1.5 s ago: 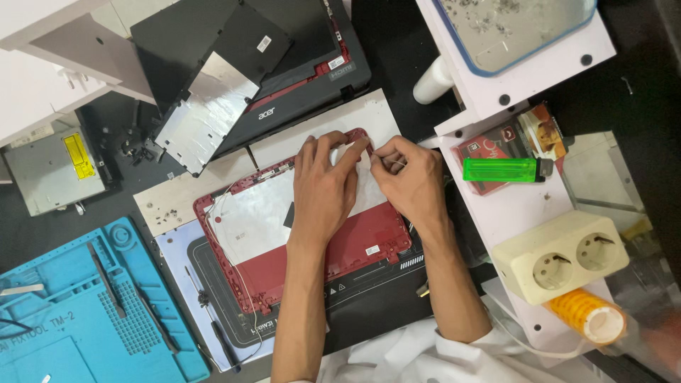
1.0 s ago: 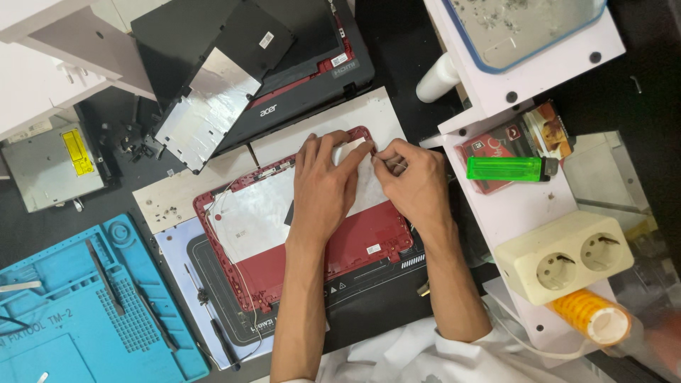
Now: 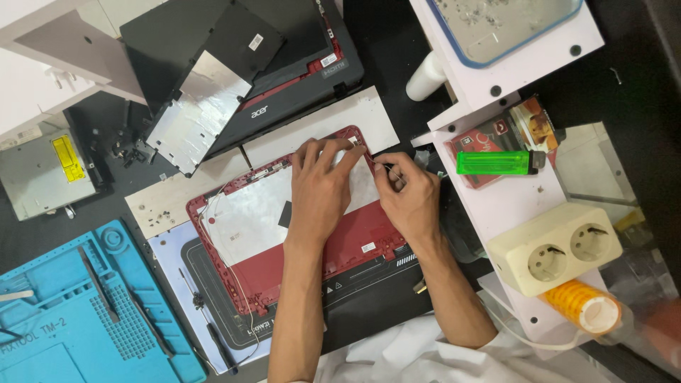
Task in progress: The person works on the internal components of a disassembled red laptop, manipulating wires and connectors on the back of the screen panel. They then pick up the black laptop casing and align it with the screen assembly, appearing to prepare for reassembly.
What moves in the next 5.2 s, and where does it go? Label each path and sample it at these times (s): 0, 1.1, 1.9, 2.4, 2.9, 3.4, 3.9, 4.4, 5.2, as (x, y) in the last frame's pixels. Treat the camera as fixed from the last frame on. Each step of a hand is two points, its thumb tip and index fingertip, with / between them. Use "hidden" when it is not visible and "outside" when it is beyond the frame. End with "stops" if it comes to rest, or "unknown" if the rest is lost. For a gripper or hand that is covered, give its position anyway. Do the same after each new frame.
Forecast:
thin grey laptop cable with connector: (381, 167) (381, 169) (381, 170) (369, 174) (370, 170) (373, 178) (371, 176) (368, 180) (364, 181)
left hand: (343, 169)/(361, 147) (345, 174)/(366, 152) (344, 173)/(366, 152) (359, 172)/(367, 150) (359, 173)/(368, 161) (359, 168)/(366, 162) (360, 164)/(363, 156) (354, 162)/(356, 151) (351, 156)/(354, 149)
right hand: (380, 166)/(380, 161) (377, 169)/(381, 163) (378, 168)/(382, 167) (368, 178)/(369, 172) (371, 175)/(371, 168) (384, 165)/(379, 152) (381, 169)/(373, 150) (384, 168)/(376, 153) (380, 177)/(365, 154)

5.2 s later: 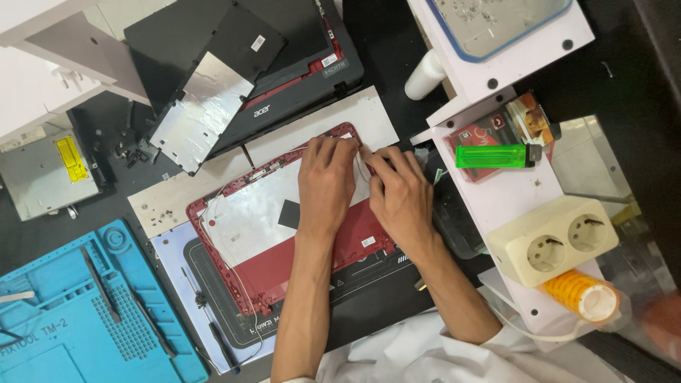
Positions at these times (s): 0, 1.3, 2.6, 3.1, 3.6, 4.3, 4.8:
thin grey laptop cable with connector: (364, 177) (365, 180) (370, 180) (377, 171) (383, 188) (388, 188) (386, 193)
left hand: (351, 153)/(354, 146) (357, 161)/(360, 152) (366, 174)/(365, 168) (372, 175)/(374, 165) (362, 171)/(368, 163) (360, 173)/(368, 164) (354, 181)/(372, 168)
right hand: (380, 173)/(365, 150) (384, 165)/(372, 147) (385, 168)/(373, 149) (383, 174)/(378, 155) (394, 194)/(404, 201) (398, 194)/(407, 200) (391, 201)/(401, 208)

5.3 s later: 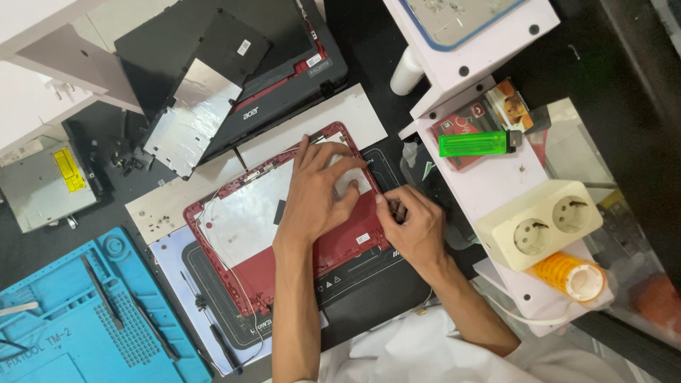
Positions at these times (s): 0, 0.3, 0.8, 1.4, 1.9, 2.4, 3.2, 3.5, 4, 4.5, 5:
thin grey laptop cable with connector: (376, 190) (369, 192) (361, 196) (362, 196) (373, 194) (374, 193) (385, 191) (386, 191) (379, 199) stops
left hand: (350, 186)/(361, 167) (345, 182)/(362, 165) (353, 179)/(363, 168) (359, 177)/(363, 167) (360, 179)/(361, 167) (360, 181)/(360, 166) (361, 179)/(359, 166) (366, 180)/(359, 165) (366, 178)/(360, 165) (367, 182)/(358, 165) (371, 186)/(359, 165)
right hand: (380, 197)/(388, 201) (376, 202)/(375, 194) (369, 205)/(365, 196) (374, 207)/(364, 195) (389, 205)/(381, 193) (384, 206)/(380, 194) (396, 200)/(394, 190) (398, 199)/(396, 190) (392, 215)/(384, 198) (397, 214)/(387, 197) (397, 217)/(389, 199)

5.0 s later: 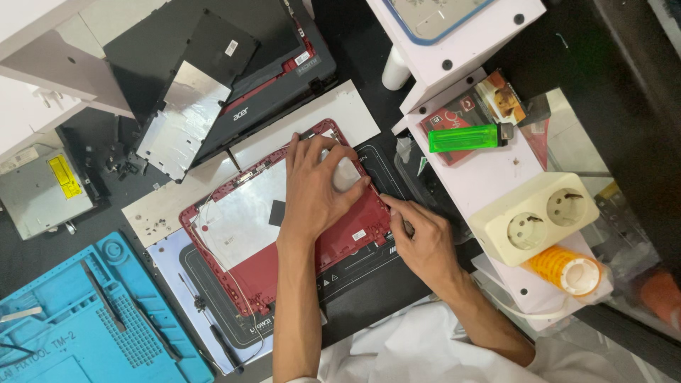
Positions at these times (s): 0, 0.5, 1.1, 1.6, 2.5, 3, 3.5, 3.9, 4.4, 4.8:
thin grey laptop cable with connector: (380, 196) (380, 203) (387, 203) (384, 208) (385, 211) (384, 209) (386, 215) stops
left hand: (366, 181)/(353, 160) (366, 183)/(352, 160) (371, 195)/(353, 159) (373, 198)/(352, 157) (372, 201)/(352, 156) (375, 205)/(355, 162) (376, 205)/(355, 158) (379, 209)/(355, 159) stops
right hand: (395, 212)/(385, 194) (394, 220)/(384, 204) (402, 215)/(395, 199) (397, 223)/(390, 207) (395, 230)/(388, 212) (393, 234)/(387, 210) (400, 238)/(392, 216) (404, 236)/(392, 212) stops

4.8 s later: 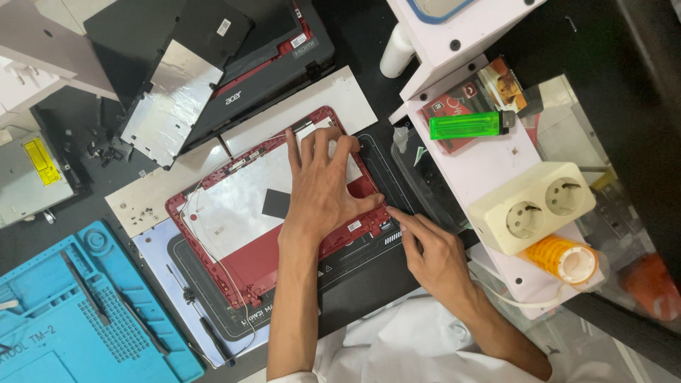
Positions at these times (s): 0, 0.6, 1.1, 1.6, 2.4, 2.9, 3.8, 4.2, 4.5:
thin grey laptop cable with connector: (387, 207) (398, 208) (391, 209) (390, 208) (390, 207) (392, 209) (392, 221) (387, 226) (394, 223)
right hand: (403, 227)/(393, 208) (412, 218)/(405, 201) (404, 225)/(395, 209) (406, 226)/(397, 207) (392, 212)/(399, 210) (395, 213)/(403, 211) (395, 224)/(401, 220) (393, 246)/(387, 226) (399, 227)/(394, 209)

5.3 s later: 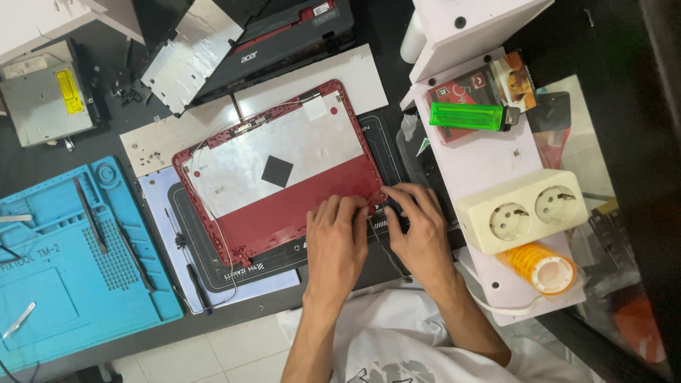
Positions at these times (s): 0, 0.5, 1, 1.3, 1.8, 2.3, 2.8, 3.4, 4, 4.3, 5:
thin grey laptop cable with connector: (375, 232) (371, 227) (367, 227) (365, 225) (351, 237) (368, 190) (364, 189) stops
left hand: (362, 211)/(363, 206) (359, 205)/(358, 198) (351, 194)/(353, 182) (355, 190)/(356, 180) (352, 197)/(360, 183) (351, 201)/(362, 185) (349, 201)/(354, 186) (341, 207)/(357, 190) (337, 210)/(355, 191) (338, 202)/(350, 191) (341, 205)/(353, 192)
right hand: (388, 210)/(385, 187) (386, 207)/(381, 184) (387, 210)/(375, 184) (386, 211)/(374, 184) (390, 215)/(372, 189) (390, 214)/(372, 190) (391, 213)/(373, 187) (388, 211)/(374, 186) (390, 214)/(370, 186) stops

